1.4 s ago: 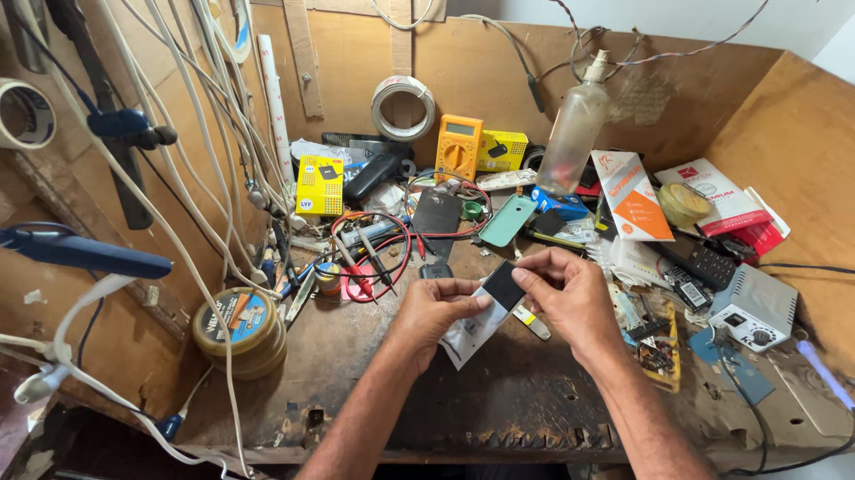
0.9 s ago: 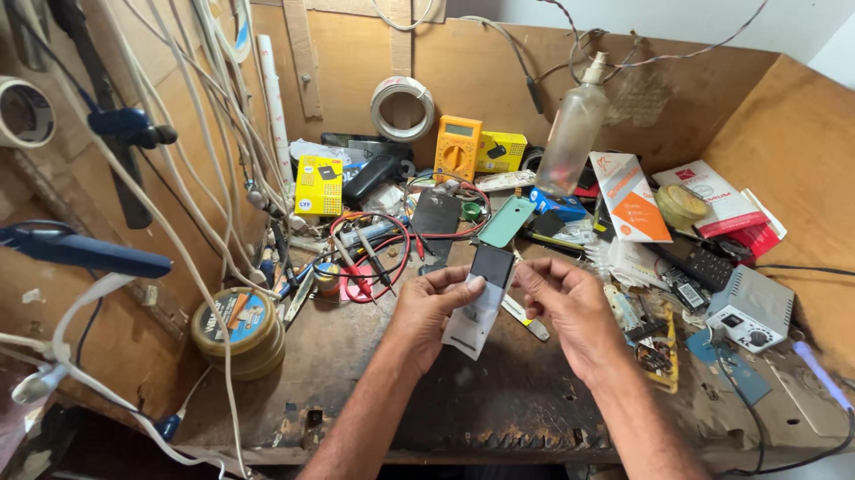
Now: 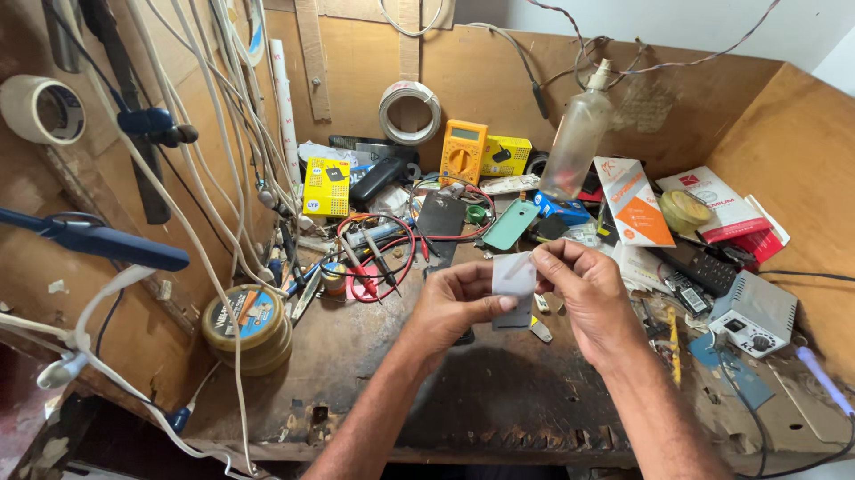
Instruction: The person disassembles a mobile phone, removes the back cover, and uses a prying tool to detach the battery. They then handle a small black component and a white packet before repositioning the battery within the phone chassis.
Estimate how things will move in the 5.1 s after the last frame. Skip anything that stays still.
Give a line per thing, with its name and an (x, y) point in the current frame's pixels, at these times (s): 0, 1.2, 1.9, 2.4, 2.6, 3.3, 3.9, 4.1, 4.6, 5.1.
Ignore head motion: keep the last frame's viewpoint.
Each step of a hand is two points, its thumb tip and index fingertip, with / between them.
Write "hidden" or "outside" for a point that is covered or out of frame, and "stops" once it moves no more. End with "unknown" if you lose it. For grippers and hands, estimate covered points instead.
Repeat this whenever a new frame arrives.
white translucent packet: (513, 287) (522, 292) (526, 295) (653, 210) (650, 208) (641, 203) stops
black mobile phone: (454, 320) (454, 320) (454, 320) (454, 320) (454, 320) (454, 320) (452, 286) (455, 279) (445, 266) (445, 277)
flat metal prying tool: (540, 328) (540, 328) (540, 328) (540, 328) (540, 328) (540, 328) (540, 328) (511, 292) stops
left hand: (509, 303)/(511, 271) (485, 270)/(511, 278) (517, 290)/(518, 275) (477, 270)/(486, 264) (471, 268)/(482, 261) (475, 300)/(431, 274) (459, 304)/(421, 273) (461, 304)/(434, 278) (450, 266)/(447, 252) (449, 273)/(438, 242)
right hand: (540, 256)/(531, 259) (521, 289)/(518, 279) (530, 285)/(529, 284) (662, 213)/(667, 209) (656, 197)/(664, 194) (580, 215)/(602, 206) (507, 300)/(527, 293) (496, 307)/(520, 299) (494, 341)/(509, 332) (506, 310)/(519, 307)

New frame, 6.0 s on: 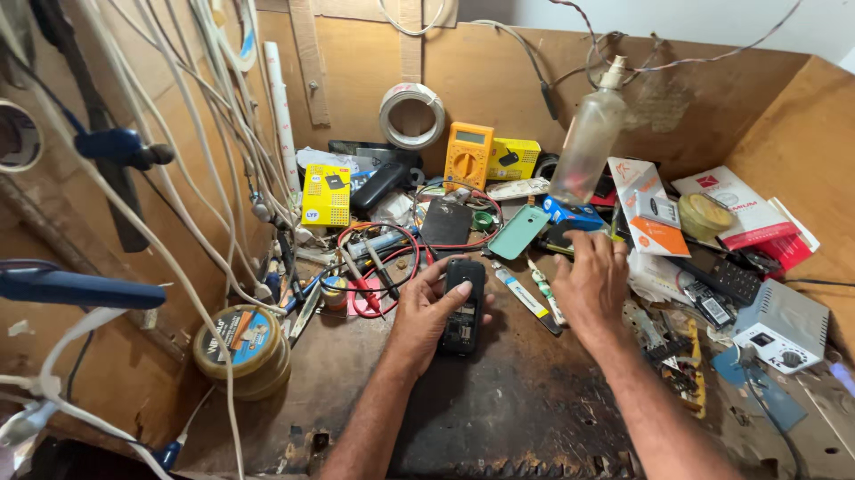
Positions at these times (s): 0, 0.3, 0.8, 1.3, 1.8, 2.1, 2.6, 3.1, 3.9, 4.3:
black mobile phone: (461, 307) (461, 305) (456, 299) (460, 289) (461, 285) (464, 286) (467, 286) (465, 286) (464, 266) (465, 270)
yellow screwdriver with black cap: (556, 248) (555, 253) (563, 228) (532, 258) (538, 261) (533, 257) (508, 264) (502, 261) (500, 241) (508, 243)
left hand: (468, 286)/(472, 261) (471, 286)/(477, 260) (443, 269)/(448, 262) (465, 280)/(464, 250) (472, 293)/(462, 240) (475, 297)/(470, 243) (475, 297)/(469, 241) (475, 294)/(470, 239) (467, 276)/(466, 228) (470, 279)/(473, 232)
right hand: (558, 259)/(567, 239) (563, 265)/(565, 248) (563, 232)/(573, 225) (529, 255)/(546, 241) (533, 254)/(577, 216) (528, 248)/(574, 212) (499, 260)/(528, 224) (496, 260)/(527, 216) (496, 238)/(518, 200) (505, 239)/(538, 199)

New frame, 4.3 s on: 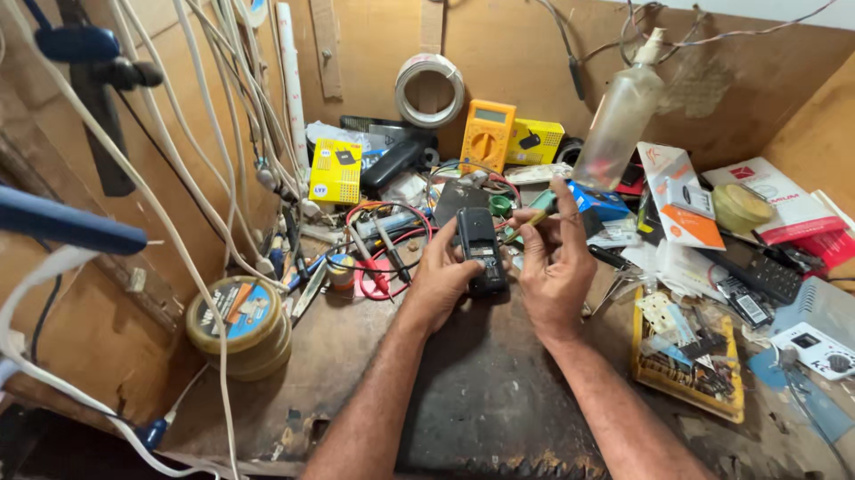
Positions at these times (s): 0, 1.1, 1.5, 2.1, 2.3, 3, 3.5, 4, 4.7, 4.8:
black mobile phone: (482, 252) (489, 255) (487, 252) (483, 253) (485, 250) (475, 241) stops
yellow screwdriver with black cap: (532, 221) (549, 224) (514, 228) (502, 224) (505, 226) (548, 221) (518, 234) (493, 243) stops
left hand: (483, 269)/(487, 219) (490, 273)/(491, 218) (492, 272)/(497, 220) (487, 274)/(502, 218) (490, 272)/(491, 221) (477, 250)/(477, 222) (474, 243)/(473, 221) (481, 247)/(476, 220) stops
right hand: (523, 225)/(560, 183) (538, 225)/(581, 184) (502, 236)/(531, 195) (487, 238)/(512, 187) (488, 234)/(510, 192) (534, 222)/(579, 180) (502, 247)/(535, 201) (481, 257)/(499, 214) (495, 254)/(513, 205) (489, 255)/(508, 205)

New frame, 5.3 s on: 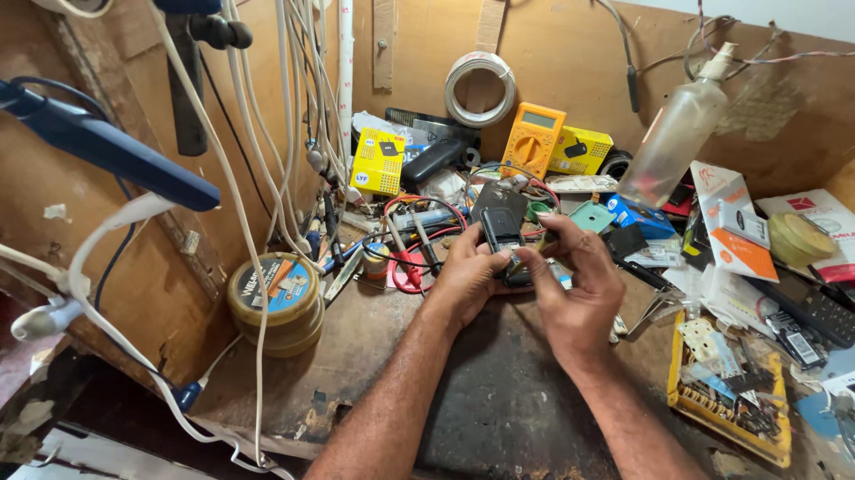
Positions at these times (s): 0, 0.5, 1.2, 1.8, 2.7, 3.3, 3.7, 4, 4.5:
yellow screwdriver with black cap: (541, 249) (534, 245) (534, 242) (528, 241) (528, 250) (536, 244) (591, 236) (588, 239) (563, 246)
left hand: (512, 254)/(511, 224) (510, 251)/(510, 225) (505, 256)/(505, 227) (498, 249)/(502, 229) (505, 255)/(509, 232) (509, 251)/(512, 228) (500, 247)/(506, 228) stops
right hand: (526, 253)/(546, 214) (529, 254)/(539, 226) (516, 252)/(542, 210) (517, 250)/(542, 204) (523, 253)/(545, 207) (516, 257)/(542, 209) (582, 237)/(629, 198) (578, 243)/(621, 204) (547, 250)/(581, 209)

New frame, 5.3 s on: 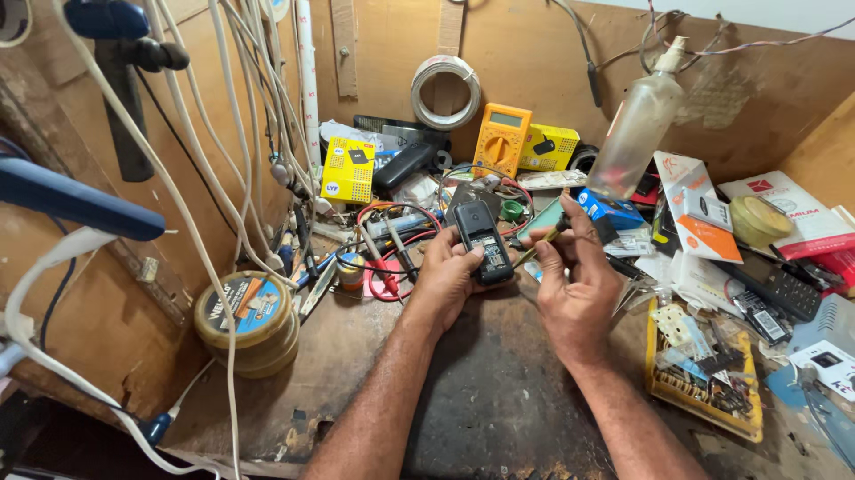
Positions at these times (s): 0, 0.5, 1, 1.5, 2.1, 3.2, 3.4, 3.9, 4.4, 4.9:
left hand: (480, 246)/(481, 226) (481, 248)/(481, 227) (481, 253)/(481, 230) (481, 251)/(482, 230) (480, 251)/(483, 231) (482, 255)/(487, 236) (483, 253)/(487, 236) (483, 254)/(485, 233) (483, 256)/(487, 235) (483, 263)/(450, 214)

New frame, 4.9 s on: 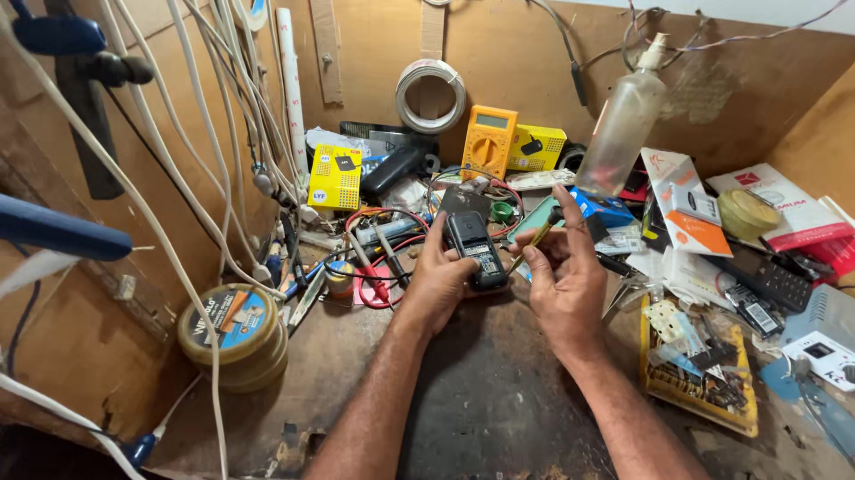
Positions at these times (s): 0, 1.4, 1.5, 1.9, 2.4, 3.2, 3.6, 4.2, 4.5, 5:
black mobile phone: (476, 249) (486, 272) stops
left hand: (475, 265)/(442, 217) (486, 270)/(475, 225) stops
right hand: (522, 248)/(557, 191) (519, 246)/(558, 202) (515, 250)/(550, 206) (516, 253)/(545, 199) (515, 246)/(542, 201) (518, 247)/(545, 200) (519, 245)/(548, 198) (525, 241)/(550, 197) (521, 241)/(548, 196) (527, 241)/(555, 194)

